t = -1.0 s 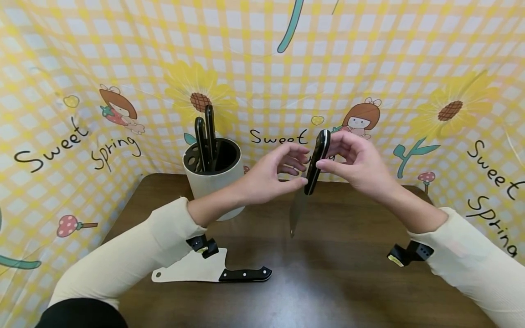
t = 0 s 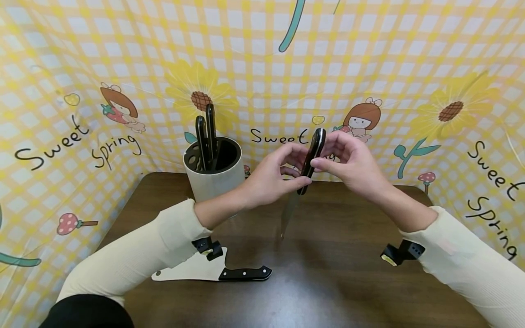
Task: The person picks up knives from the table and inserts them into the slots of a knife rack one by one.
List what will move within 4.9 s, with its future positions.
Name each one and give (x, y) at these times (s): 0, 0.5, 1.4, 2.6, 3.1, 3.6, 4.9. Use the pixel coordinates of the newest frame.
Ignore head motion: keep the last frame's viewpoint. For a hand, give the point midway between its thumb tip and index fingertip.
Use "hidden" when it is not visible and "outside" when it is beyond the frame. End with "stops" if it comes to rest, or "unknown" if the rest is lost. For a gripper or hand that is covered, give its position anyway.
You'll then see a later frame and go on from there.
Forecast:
steel cleaver with black handle: (302, 185) (294, 184) (260, 164) (167, 157) (147, 131) (146, 105) (174, 91)
steel cleaver with black handle: (210, 267) (210, 267) (210, 267) (210, 267) (210, 267) (210, 264) (231, 253)
left hand: (301, 166) (293, 162) (251, 145) (149, 130) (125, 100) (123, 75) (156, 63)
right hand: (304, 155) (305, 161) (286, 219) (255, 255) (245, 265) (243, 274) (262, 254)

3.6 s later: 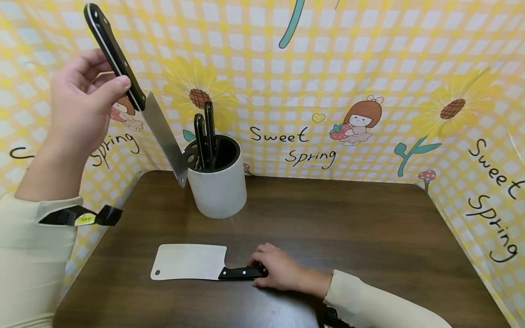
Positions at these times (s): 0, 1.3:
steel cleaver with black handle: (143, 103) (172, 88)
steel cleaver with black handle: (209, 264) (230, 254)
left hand: (119, 72) (153, 59)
right hand: (242, 273) (262, 253)

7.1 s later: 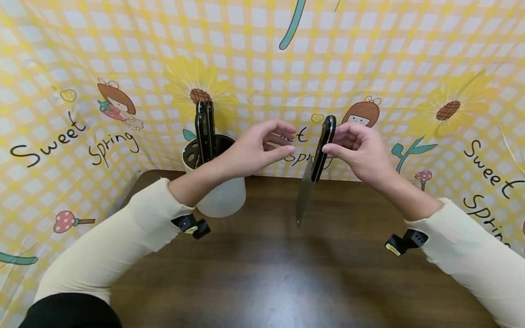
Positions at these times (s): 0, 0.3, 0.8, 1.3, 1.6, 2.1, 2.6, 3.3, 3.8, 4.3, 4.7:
steel cleaver with black handle: (313, 173) (308, 174) (307, 176) (305, 178) (303, 177) (288, 177) (268, 173) (230, 171) (202, 167) (182, 151) (170, 134)
left hand: (286, 141) (293, 150) (298, 158) (299, 160) (298, 159) (284, 156) (259, 151) (218, 148) (186, 141) (163, 127) (150, 108)
right hand: (315, 145) (309, 146) (307, 145) (305, 145) (303, 145) (300, 130) (281, 138) (251, 147) (240, 151) (229, 153) (227, 154)

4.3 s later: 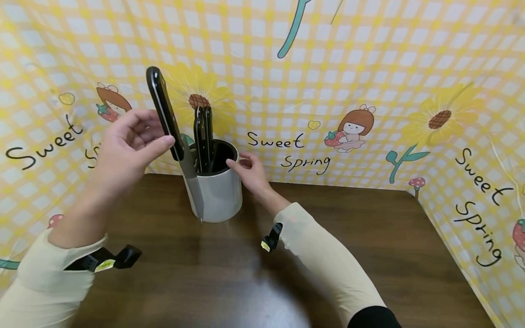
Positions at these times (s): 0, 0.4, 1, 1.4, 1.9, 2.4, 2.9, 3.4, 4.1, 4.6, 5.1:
steel cleaver with black handle: (180, 155) (169, 138) (166, 106) (170, 100) (177, 99) (180, 105) (182, 117) (186, 132) (189, 150) (192, 156) (192, 159)
left hand: (163, 130) (151, 112) (149, 81) (155, 76) (164, 75) (168, 82) (169, 95) (174, 109) (178, 131) (181, 144) (181, 150)

